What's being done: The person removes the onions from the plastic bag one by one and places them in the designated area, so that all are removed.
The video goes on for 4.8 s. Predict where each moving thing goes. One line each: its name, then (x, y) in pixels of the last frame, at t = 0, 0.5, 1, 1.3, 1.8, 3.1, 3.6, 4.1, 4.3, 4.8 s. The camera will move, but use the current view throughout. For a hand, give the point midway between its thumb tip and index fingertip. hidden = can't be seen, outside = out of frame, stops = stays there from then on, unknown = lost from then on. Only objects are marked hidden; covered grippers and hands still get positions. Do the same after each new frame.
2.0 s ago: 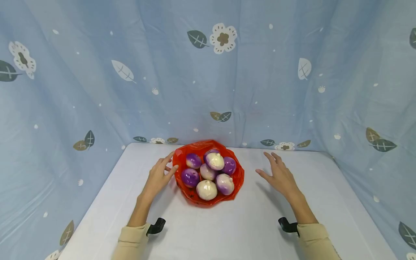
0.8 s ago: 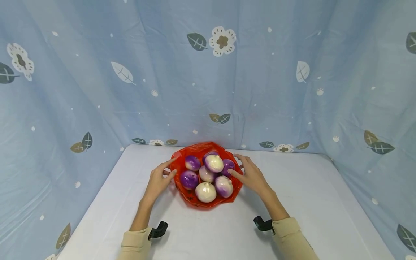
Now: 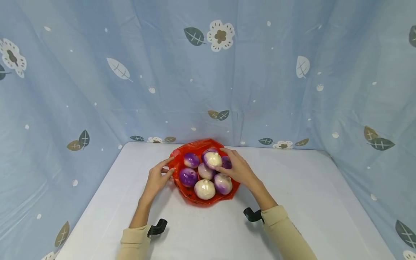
white onion with purple base: (213, 160) (213, 160) (213, 160) (213, 160) (213, 161) (226, 156) (236, 153) (244, 155) (246, 157) (248, 159)
right hand: (217, 160) (213, 162) (213, 162) (213, 162) (213, 163) (226, 158) (237, 154) (245, 156) (247, 158) (249, 159)

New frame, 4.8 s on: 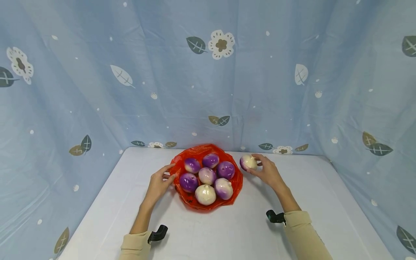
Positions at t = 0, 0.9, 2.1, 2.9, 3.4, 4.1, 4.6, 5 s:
right hand: (249, 164) (250, 165) (252, 165) (251, 166) (249, 167) (235, 176) (229, 185) (225, 190)

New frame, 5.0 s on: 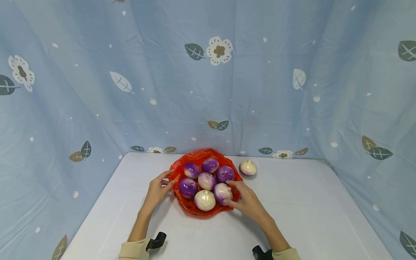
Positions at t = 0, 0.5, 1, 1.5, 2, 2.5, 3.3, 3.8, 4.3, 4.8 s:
pale purple and white onion: (223, 194) (223, 194) (223, 194) (223, 194) (223, 192) (224, 191) (232, 186) (238, 184) (249, 184) (256, 184)
right hand: (224, 194) (222, 197) (222, 198) (222, 197) (222, 196) (224, 195) (231, 190) (238, 187) (249, 188) (258, 188)

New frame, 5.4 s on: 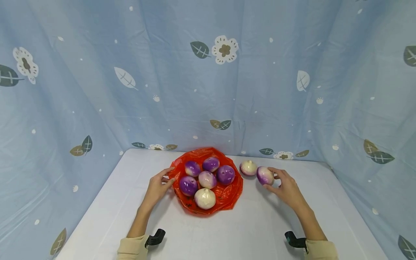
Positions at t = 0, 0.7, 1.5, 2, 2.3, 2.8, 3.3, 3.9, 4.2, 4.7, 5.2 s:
right hand: (267, 179) (269, 175) (270, 172) (270, 172) (269, 172) (268, 170) (267, 171) (267, 171) (267, 171) (267, 170) (261, 167)

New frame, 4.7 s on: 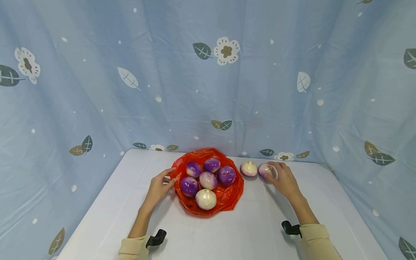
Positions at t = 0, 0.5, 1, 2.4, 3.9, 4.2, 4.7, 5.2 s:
right hand: (267, 171) (262, 168) (252, 166) (227, 176) stops

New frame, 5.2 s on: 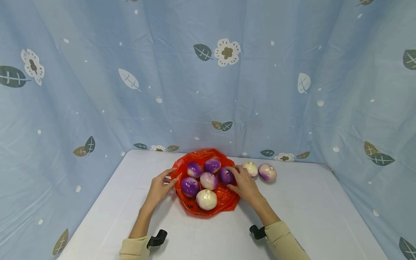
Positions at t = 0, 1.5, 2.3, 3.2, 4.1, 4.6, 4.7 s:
dark purple onion: (228, 176) (236, 174) (251, 173) (272, 171) (287, 171) (288, 175) (288, 176)
right hand: (226, 178) (235, 177) (252, 177) (273, 174) (289, 174) (290, 177) (290, 178)

